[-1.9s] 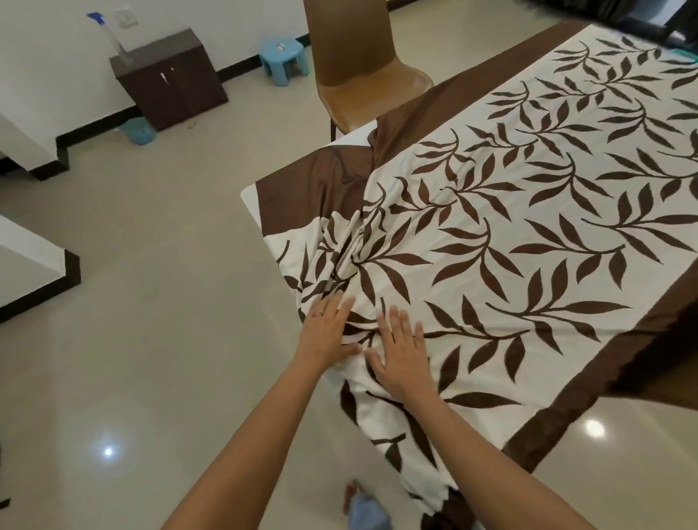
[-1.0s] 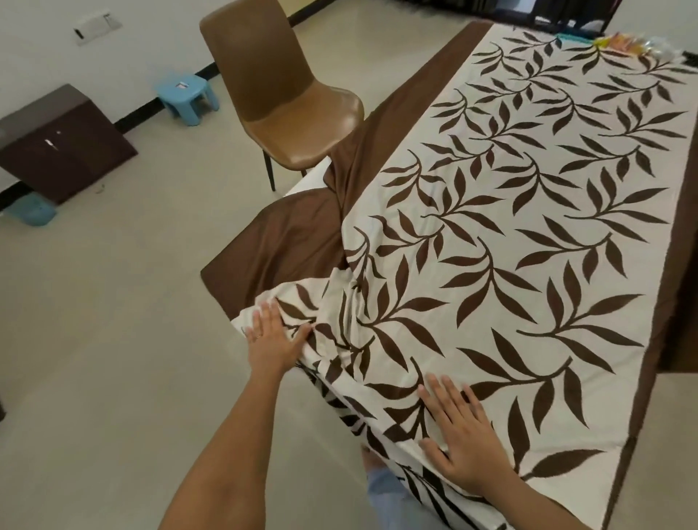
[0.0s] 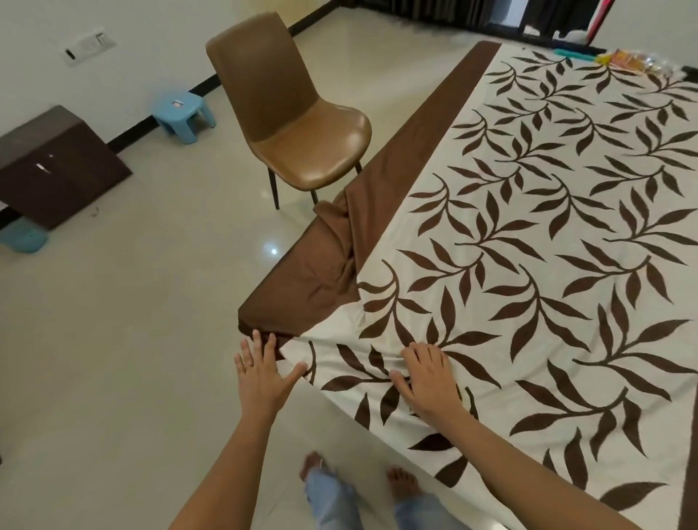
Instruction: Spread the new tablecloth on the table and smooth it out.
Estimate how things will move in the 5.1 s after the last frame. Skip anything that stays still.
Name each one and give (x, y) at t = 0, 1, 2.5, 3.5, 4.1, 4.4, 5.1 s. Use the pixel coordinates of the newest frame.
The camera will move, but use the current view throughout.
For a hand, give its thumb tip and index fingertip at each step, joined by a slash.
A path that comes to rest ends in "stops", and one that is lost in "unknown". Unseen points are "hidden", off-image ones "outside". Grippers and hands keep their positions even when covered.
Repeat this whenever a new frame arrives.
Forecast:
brown and white leaf-print tablecloth: (540, 208) (481, 180) (440, 180) (456, 172) (481, 169) (491, 163) (508, 146)
left hand: (303, 357)/(274, 342) (308, 284)/(302, 260) (304, 250)/(332, 227) (335, 204)/(364, 196) (370, 173)/(397, 170) (390, 154)/(412, 147) (429, 119)/(448, 117)
right hand: (395, 366)/(405, 355) (329, 320)/(356, 291) (314, 277)/(348, 275) (298, 268)/(333, 271) (349, 198)/(374, 204) (348, 200)/(373, 206) (406, 139)/(429, 140)

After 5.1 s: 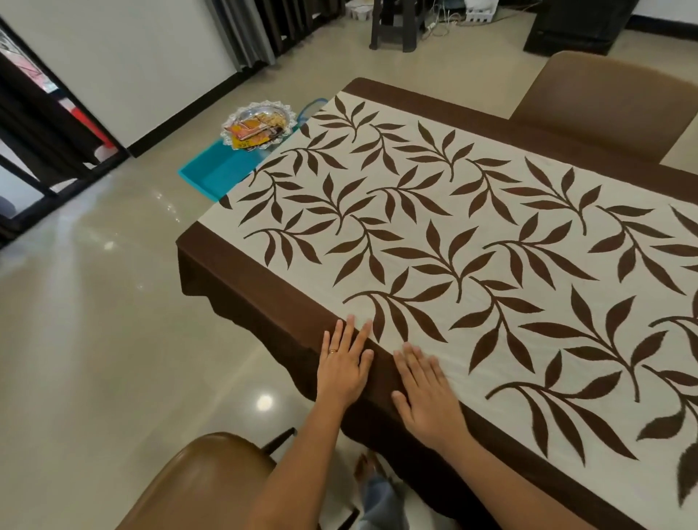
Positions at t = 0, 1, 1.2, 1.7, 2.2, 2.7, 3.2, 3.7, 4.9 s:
brown and white leaf-print tablecloth: (513, 257) (454, 226) (433, 224) (377, 214) (393, 204) (449, 231) (466, 240) (497, 257) (496, 257)
left hand: (368, 345)/(365, 316) (282, 274)/(278, 253) (263, 262)/(258, 244) (213, 230)/(205, 214) (256, 234)/(257, 214) (240, 229)/(233, 210) (342, 311)/(350, 282) (350, 320)/(354, 283) (517, 440)/(525, 407)
right hand: (397, 389)/(403, 352) (298, 296)/(305, 275) (288, 298)/(295, 272) (287, 301)/(292, 272) (257, 279)/(276, 261) (321, 312)/(351, 292) (345, 332)/(370, 311) (512, 442)/(555, 433) (529, 441)/(553, 422)

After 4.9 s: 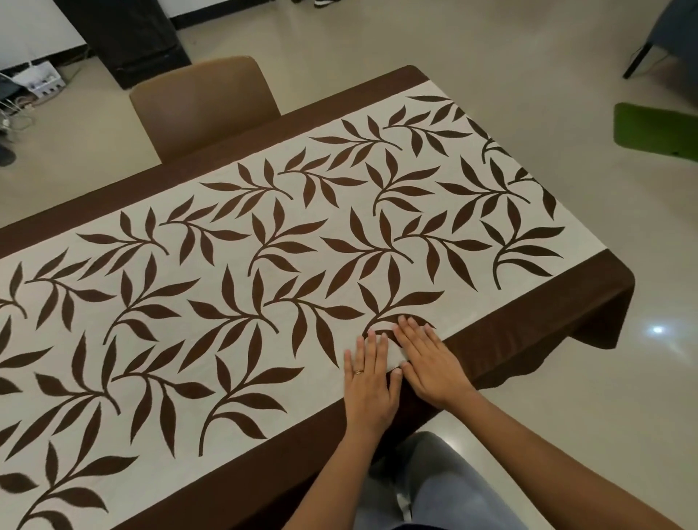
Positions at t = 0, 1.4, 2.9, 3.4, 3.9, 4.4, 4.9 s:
brown and white leaf-print tablecloth: (256, 279) (342, 237) (379, 229) (393, 209) (403, 202) (383, 215) (362, 196)
left hand: (397, 366)/(381, 338) (507, 305)/(488, 278) (570, 245)/(537, 245) (571, 242)/(529, 247) (569, 222)/(535, 235) (565, 228)/(531, 249) (518, 196)/(494, 212)
right hand: (402, 356)/(398, 326) (564, 277)/(561, 247) (565, 238)/(539, 222) (542, 225)/(512, 218) (543, 237)/(513, 235) (506, 185)/(474, 187) (505, 189)/(480, 196)

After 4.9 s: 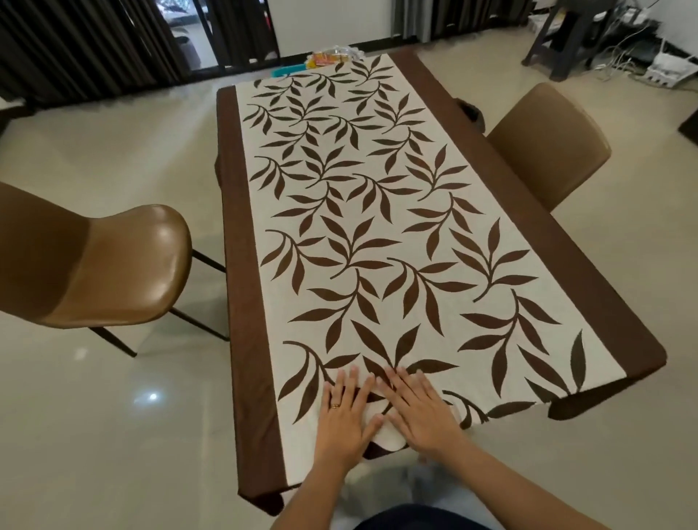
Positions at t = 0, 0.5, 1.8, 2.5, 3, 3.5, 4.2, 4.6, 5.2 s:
brown and white leaf-print tablecloth: (360, 202) (366, 197) (408, 189) (414, 188) (465, 177) (451, 177) (426, 170) (437, 176) (427, 173)
left hand: (379, 409)/(366, 373) (412, 396)/(390, 369) (510, 363)/(487, 337) (549, 347)/(529, 317) (596, 306)/(566, 291) (601, 316)/(562, 314) (599, 313)/(562, 313) (599, 309)/(565, 314) (574, 300)/(549, 313)
right hand: (398, 405)/(395, 371) (448, 389)/(445, 357) (568, 343)/(564, 314) (588, 326)/(580, 298) (623, 304)/(596, 280) (616, 296)/(584, 276) (582, 292)/(546, 282) (587, 294)/(553, 290) (544, 259)/(516, 256)

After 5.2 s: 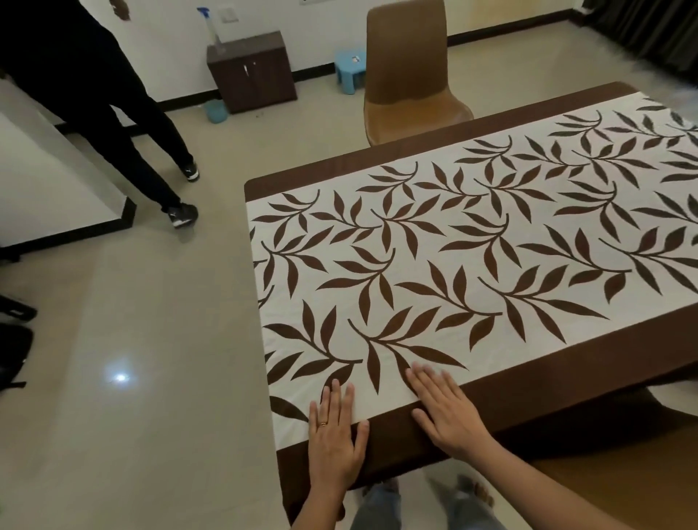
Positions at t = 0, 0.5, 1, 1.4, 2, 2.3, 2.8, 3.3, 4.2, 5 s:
brown and white leaf-print tablecloth: (480, 229) (460, 235) (456, 230) (452, 229) (428, 232) (426, 238) (419, 241) (405, 250) (402, 253) (403, 261)
left hand: (361, 418)/(346, 385) (449, 386)/(430, 362) (479, 377)/(458, 350) (488, 376)/(472, 345) (566, 344)/(538, 319) (574, 343)/(540, 317) (624, 336)/(599, 310) (673, 307)/(645, 288) outside outside
right hand: (419, 405)/(418, 368) (462, 392)/(455, 358) (507, 371)/(497, 339) (527, 370)/(518, 337) (581, 346)/(562, 317) (643, 323)/(624, 294) (658, 325)/(638, 295) (690, 316)/(669, 289) outside outside

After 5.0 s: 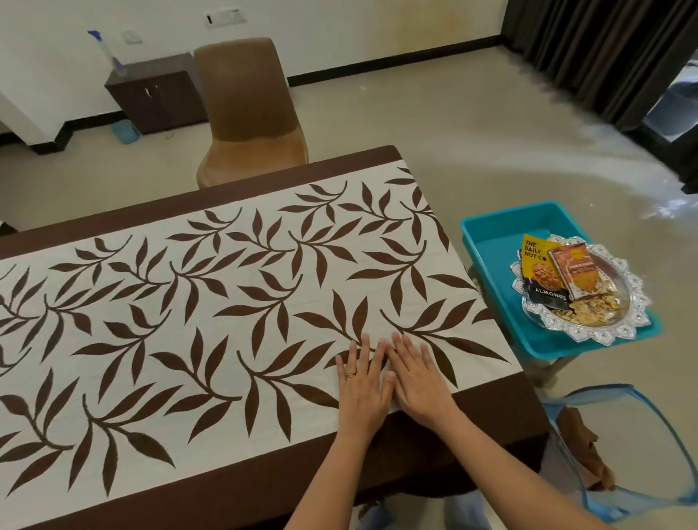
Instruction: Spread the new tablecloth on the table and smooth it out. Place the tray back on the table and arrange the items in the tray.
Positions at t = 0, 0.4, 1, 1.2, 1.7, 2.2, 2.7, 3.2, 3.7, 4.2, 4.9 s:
brown and white leaf-print tablecloth: (164, 328) (198, 317) (256, 304) (272, 295) (211, 345) stops
ornate silver pedestal tray: (580, 290) (580, 290) (580, 290) (580, 290) (574, 289) (559, 300) (576, 258) (482, 193) (249, 245) (148, 289) (114, 312)
yellow and black almond packet: (543, 272) (543, 272) (543, 272) (543, 272) (543, 272) (543, 272) (543, 272) (543, 272) (543, 272) (543, 272) (58, 314)
small orange snack packet: (577, 270) (577, 270) (577, 270) (577, 270) (577, 270) (577, 270) (577, 270) (577, 270) (577, 270) (577, 270) (103, 282)
left hand: (387, 372)/(376, 341) (403, 361)/(387, 336) (454, 343)/(448, 316) (469, 333)/(456, 313) (554, 297)/(526, 281) (531, 303)/(521, 290) (536, 267)/(522, 255) (419, 223)/(407, 211) (188, 299)/(180, 286) (80, 352)/(78, 340) (37, 360)/(30, 352)
right hand: (396, 368)/(397, 339) (471, 343)/(479, 314) (507, 354)/(519, 331) (545, 353)/(560, 340) (627, 333)/(648, 332) (610, 323)/(626, 324) (636, 281)/(650, 273) (538, 208)/(551, 196) (302, 255)/(314, 238) (200, 294)/(215, 278) (142, 276)/(162, 260)

